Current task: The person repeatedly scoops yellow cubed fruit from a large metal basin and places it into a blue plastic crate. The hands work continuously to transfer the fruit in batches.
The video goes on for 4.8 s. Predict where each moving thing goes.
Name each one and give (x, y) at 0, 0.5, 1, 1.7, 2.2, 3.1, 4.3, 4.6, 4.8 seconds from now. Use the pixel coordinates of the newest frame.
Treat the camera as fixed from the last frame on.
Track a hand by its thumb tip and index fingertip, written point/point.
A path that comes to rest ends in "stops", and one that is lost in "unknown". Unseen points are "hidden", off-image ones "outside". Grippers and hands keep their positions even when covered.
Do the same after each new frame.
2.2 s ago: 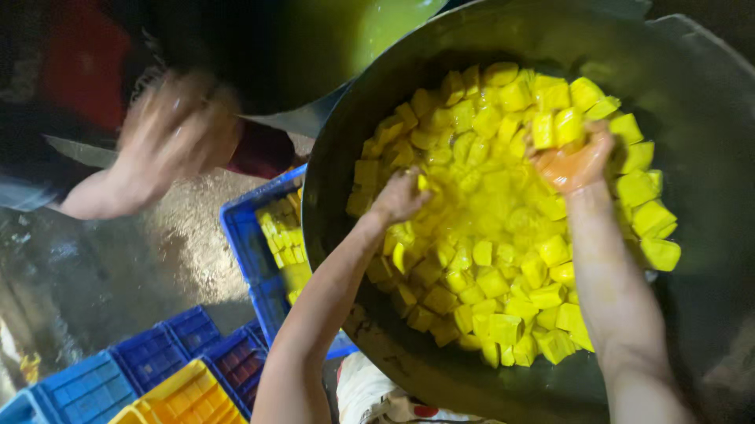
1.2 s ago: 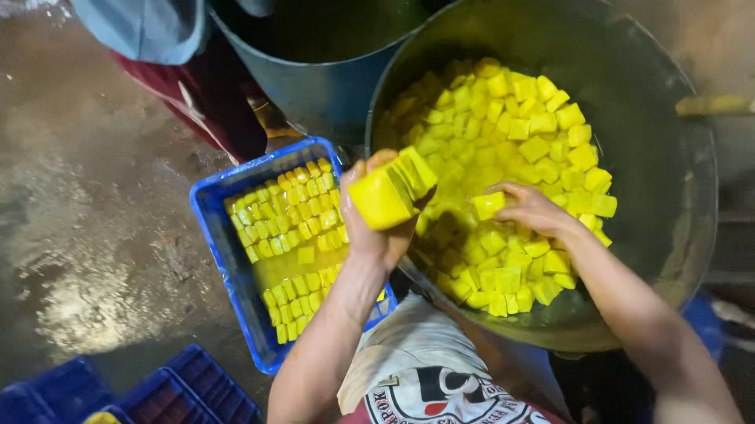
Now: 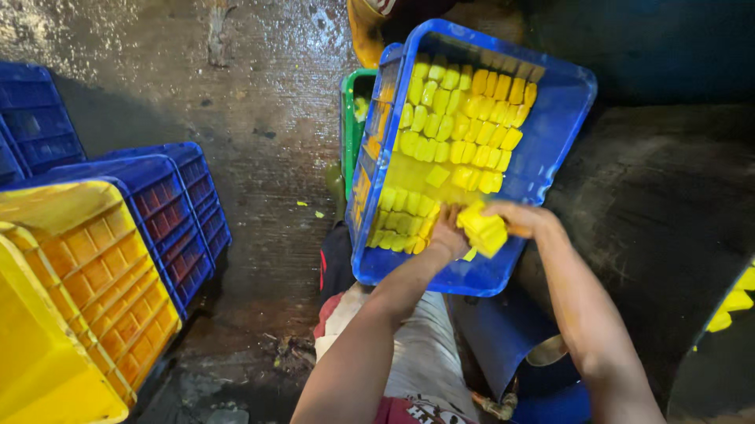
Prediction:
stack of yellow cubes: (478, 227) (455, 224) hidden hidden hidden hidden hidden hidden hidden
stack of yellow cubes: hidden hidden hidden hidden (714, 174) outside (472, 223) (421, 186) (408, 186)
left hand: (466, 242)/(473, 216) (453, 238)/(456, 218) (615, 304)/(600, 298) (637, 198)/(660, 176) (619, 207)/(636, 195) outside (445, 207)/(436, 185) (428, 222)/(427, 195) (414, 222)/(420, 198)
right hand: (484, 211)/(469, 216) (457, 213)/(474, 196) (737, 285)/(747, 279) (647, 219)/(652, 202) (714, 169)/(734, 159) (677, 198)/(681, 193) (482, 203)/(457, 211) (406, 181)/(407, 175) (392, 179)/(409, 160)

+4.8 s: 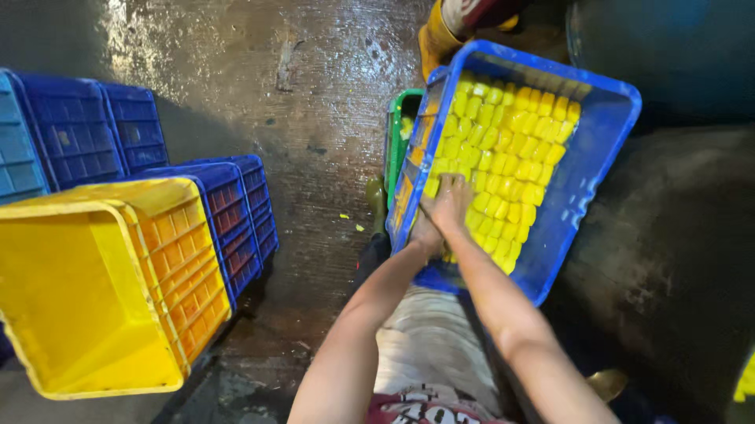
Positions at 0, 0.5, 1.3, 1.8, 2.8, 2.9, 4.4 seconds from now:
stack of yellow cubes: hidden hidden hidden outside outside outside (424, 228)
left hand: (442, 237)/(450, 215) (452, 202)/(458, 188) (661, 222)/(673, 209) (701, 234)/(724, 207) outside outside (400, 219)/(403, 218)
right hand: (425, 191)/(443, 175) (654, 400)/(667, 381) (653, 248)/(668, 232) outside outside outside (411, 241)/(421, 222)

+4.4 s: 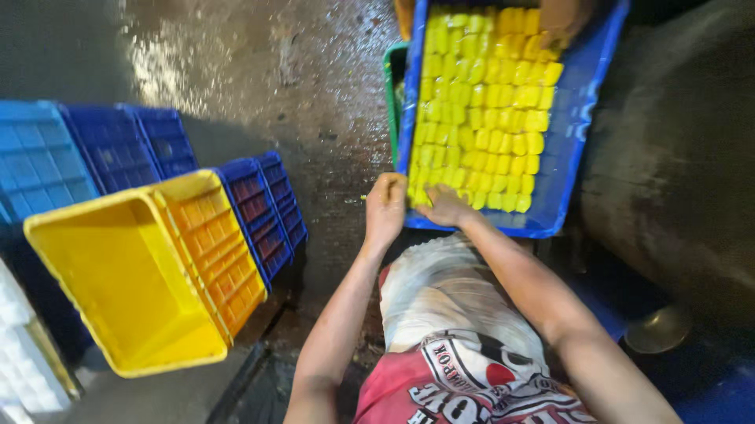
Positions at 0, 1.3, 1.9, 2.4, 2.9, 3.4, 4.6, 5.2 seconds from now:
stack of yellow cubes: hidden (732, 136) outside outside outside (620, 155) hidden hidden
left hand: (397, 188)/(401, 187) (615, 192)/(620, 186) (694, 120)/(711, 99) outside outside (604, 141)/(628, 123) (533, 185)/(539, 175) (636, 132)/(657, 119)
right hand: (416, 209)/(424, 189) (722, 154)/(734, 131) outside outside (644, 183)/(646, 173) (718, 259)/(724, 210) (621, 269)/(612, 260) (650, 192)/(650, 177)

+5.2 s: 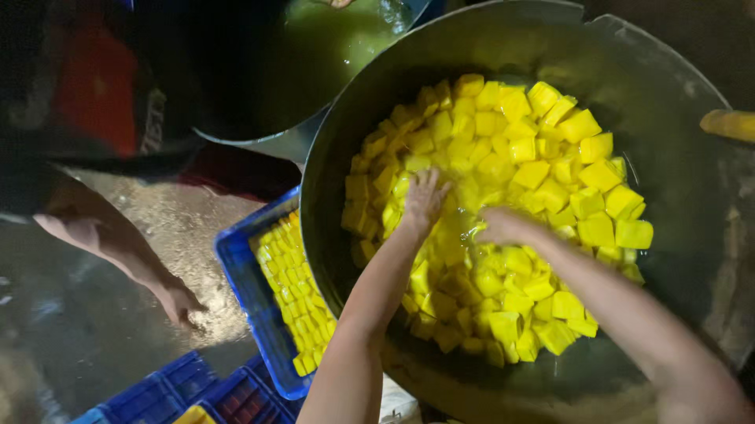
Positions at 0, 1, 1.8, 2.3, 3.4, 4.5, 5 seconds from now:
stack of yellow cubes: hidden hidden (275, 338) (300, 339) hidden hidden hidden
handful of yellow cubes: hidden (498, 183) (423, 278) (260, 412) hidden hidden hidden
left hand: (442, 198)/(451, 176) (454, 182)/(457, 151) (274, 350)/(272, 317) (284, 336)/(291, 322) (337, 337)/(338, 340) (393, 217)/(382, 194) (430, 186)/(427, 162)
right hand: (485, 236)/(485, 219) (504, 189)/(486, 174) (437, 287)/(420, 259) outside/(252, 385) (314, 394)/(313, 369) (456, 187)/(450, 165) (460, 183)/(453, 160)

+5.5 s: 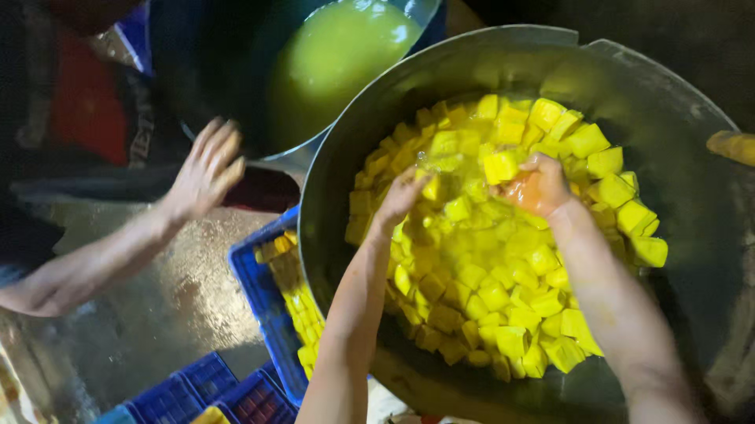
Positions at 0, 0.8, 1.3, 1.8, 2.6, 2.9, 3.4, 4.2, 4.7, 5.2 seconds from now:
stack of yellow cubes: (501, 167) (314, 275) (302, 352) (350, 312) hidden hidden hidden hidden hidden hidden
handful of yellow cubes: hidden hidden (312, 389) (350, 298) hidden hidden hidden hidden hidden hidden
stack of yellow cubes: hidden hidden hidden hidden hidden hidden hidden (433, 195) (372, 211) (229, 353)
left hand: (434, 179)/(434, 170) (277, 264)/(305, 256) (278, 342)/(287, 329) (326, 302)/(349, 292) (323, 335)/(320, 325) (439, 226)/(451, 219) (420, 241)/(437, 232) (423, 174)/(444, 176) (358, 172)/(392, 165) (236, 310)/(263, 288)
right hand: (522, 163)/(497, 153) (433, 231)/(432, 204) (321, 397)/(308, 360) (337, 294)/(347, 291) (448, 283)/(446, 267) (463, 262)/(457, 240) (469, 193)/(456, 173) (512, 164)/(489, 148) (395, 191)/(395, 163) (407, 241)/(407, 215)

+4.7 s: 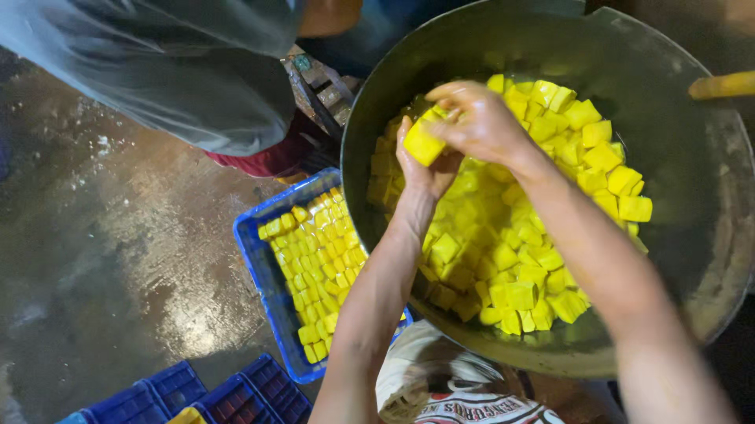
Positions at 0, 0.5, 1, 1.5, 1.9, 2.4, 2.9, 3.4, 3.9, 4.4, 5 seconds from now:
stack of yellow cubes: (428, 135) (291, 244) (244, 321) (301, 296) (288, 309) hidden hidden hidden hidden hidden hidden
stack of yellow cubes: hidden hidden hidden hidden hidden hidden (474, 209) (473, 172) (472, 126) (347, 146) (312, 281)
left hand: (405, 116)/(438, 109) (284, 224)/(317, 200) (294, 281)/(301, 263) (326, 299)/(348, 291) (343, 334)/(335, 311) (370, 237)/(366, 221) (437, 229)/(439, 220) (435, 233)/(433, 227) (445, 119)/(452, 117) (316, 138)/(344, 118) (294, 277)/(302, 262)
right hand: (444, 126)/(445, 103) (425, 209)/(425, 187) (290, 346)/(272, 314) (300, 292)/(315, 279) (282, 306)/(283, 283) (469, 232)/(466, 209) (474, 211)/(466, 207) (455, 165)/(447, 155) (478, 125)/(470, 109) (420, 216)/(420, 205) (334, 315)/(325, 282)

